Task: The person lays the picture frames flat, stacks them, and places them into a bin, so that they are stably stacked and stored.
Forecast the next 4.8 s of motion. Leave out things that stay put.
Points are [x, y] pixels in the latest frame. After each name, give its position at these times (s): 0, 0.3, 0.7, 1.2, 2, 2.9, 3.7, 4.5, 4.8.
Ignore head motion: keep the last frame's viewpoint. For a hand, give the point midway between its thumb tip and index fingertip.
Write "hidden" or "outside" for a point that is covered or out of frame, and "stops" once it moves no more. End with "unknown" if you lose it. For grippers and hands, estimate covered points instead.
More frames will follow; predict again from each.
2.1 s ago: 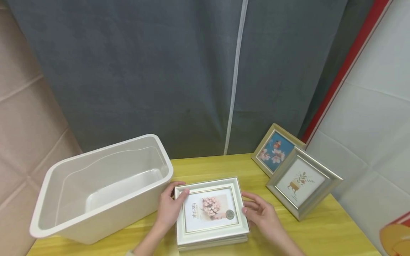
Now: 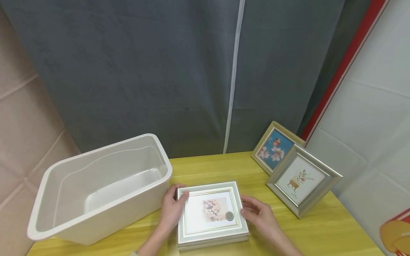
silver picture frame with deer print: [302, 181] [302, 181] [302, 181] [302, 181] [302, 181] [302, 181] [302, 181] [296, 185] [284, 195]
left hand: [186, 191] [186, 191] [184, 191] [186, 194] [187, 195] [187, 195] [186, 193] [189, 193] [195, 190]
right hand: [241, 206] [241, 208] [241, 209] [242, 209] [284, 172] [322, 156] [314, 159] [317, 164] [307, 172]

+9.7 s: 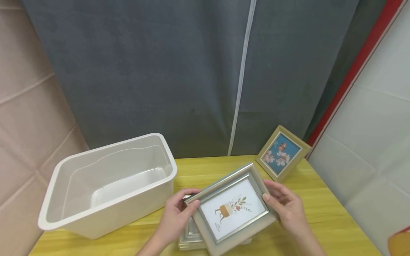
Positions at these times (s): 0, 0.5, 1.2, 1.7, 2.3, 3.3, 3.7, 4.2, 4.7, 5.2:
silver picture frame with deer print: [231, 209] [220, 215] [216, 214] stops
left hand: [200, 199] [193, 190] [191, 189] [190, 190] [192, 192] [199, 194] [199, 195] [193, 195] [192, 198] [191, 198]
right hand: [264, 190] [253, 204] [248, 207] [246, 208] [245, 210] [245, 211] [245, 211] [246, 211] [246, 211] [248, 208]

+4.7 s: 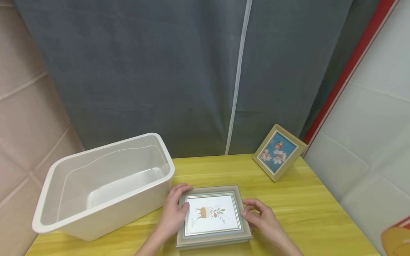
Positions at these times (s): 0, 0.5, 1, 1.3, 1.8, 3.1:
right hand: [243, 210] [245, 207] [256, 192] [266, 181] [302, 144] [295, 135]

